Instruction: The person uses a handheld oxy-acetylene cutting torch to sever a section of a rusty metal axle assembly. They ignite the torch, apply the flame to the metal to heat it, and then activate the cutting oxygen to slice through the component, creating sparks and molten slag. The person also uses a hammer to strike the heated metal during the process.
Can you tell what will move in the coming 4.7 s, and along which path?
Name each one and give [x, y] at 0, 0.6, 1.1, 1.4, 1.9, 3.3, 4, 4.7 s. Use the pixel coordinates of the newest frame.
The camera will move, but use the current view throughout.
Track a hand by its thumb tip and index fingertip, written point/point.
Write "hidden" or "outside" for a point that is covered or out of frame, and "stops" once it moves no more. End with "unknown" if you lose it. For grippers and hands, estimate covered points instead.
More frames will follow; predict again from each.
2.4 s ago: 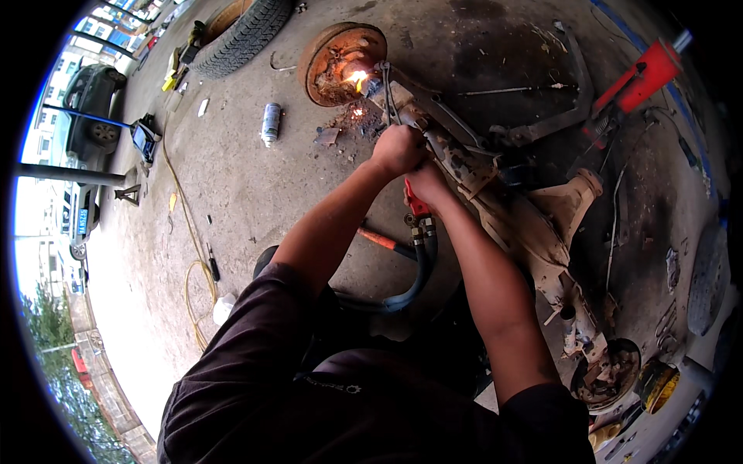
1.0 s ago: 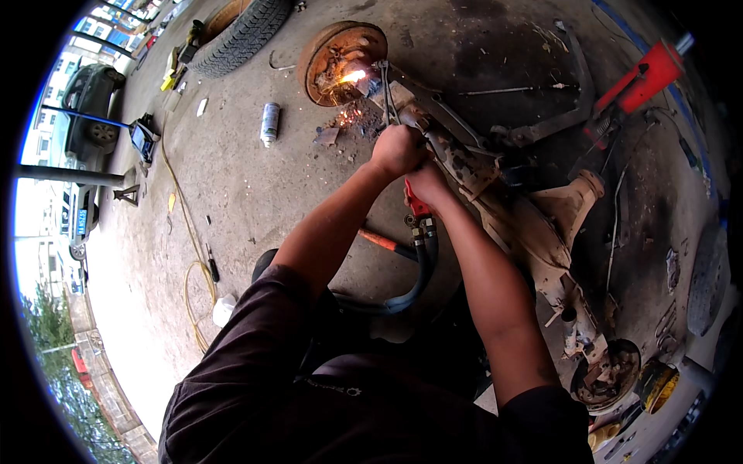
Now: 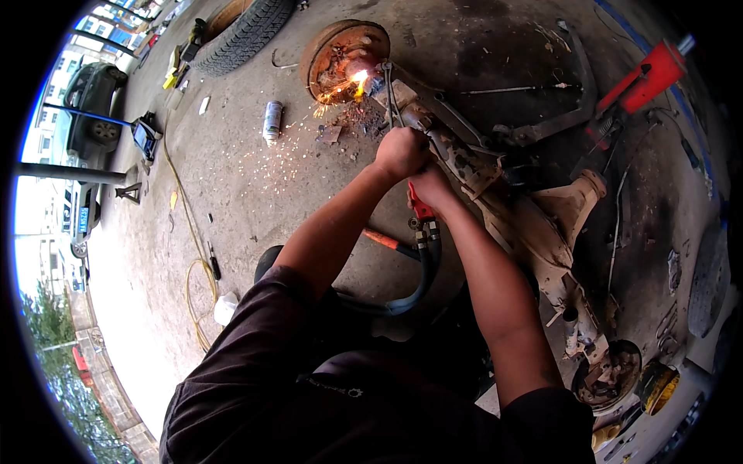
red-handled cutting torch with hoses: [413, 197] [411, 199] [413, 199] [411, 199] [412, 201] [414, 205] [415, 208] [416, 213]

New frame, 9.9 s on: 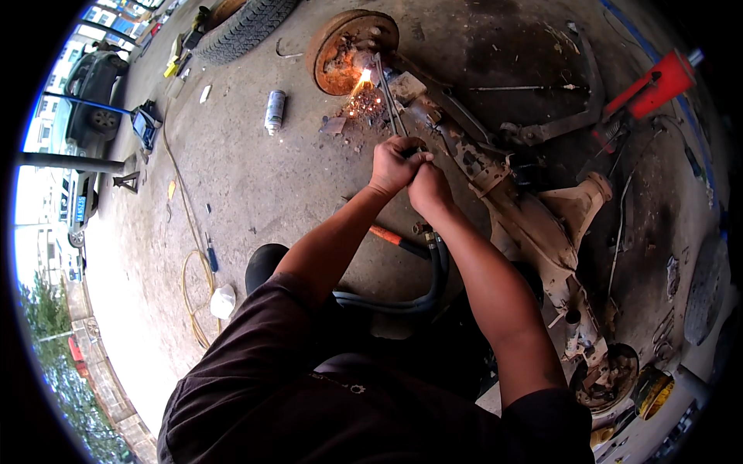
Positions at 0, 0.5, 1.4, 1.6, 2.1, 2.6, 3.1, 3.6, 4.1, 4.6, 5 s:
red-handled cutting torch with hoses: [423, 218] [423, 218] [425, 218] [425, 219] [422, 219] [471, 188] [441, 209] [445, 205] [452, 192] [450, 198] [442, 200]
left hand: [430, 157]/[420, 145] [431, 158]/[422, 146] [432, 158]/[423, 146] [431, 159]/[422, 147] [427, 158]/[418, 147] [455, 254]/[437, 228] [463, 296]/[461, 317] [439, 269]/[444, 280] [436, 258]/[428, 234] [438, 259]/[434, 240] [435, 222]/[424, 194]
right hand: [412, 171]/[415, 174] [413, 171]/[416, 174] [412, 171]/[416, 175] [413, 173]/[416, 176] [409, 173]/[412, 175] [473, 146]/[471, 160] [442, 186]/[435, 194] [439, 181]/[438, 190] [447, 170]/[446, 182] [446, 173]/[446, 185] [436, 186]/[435, 192]

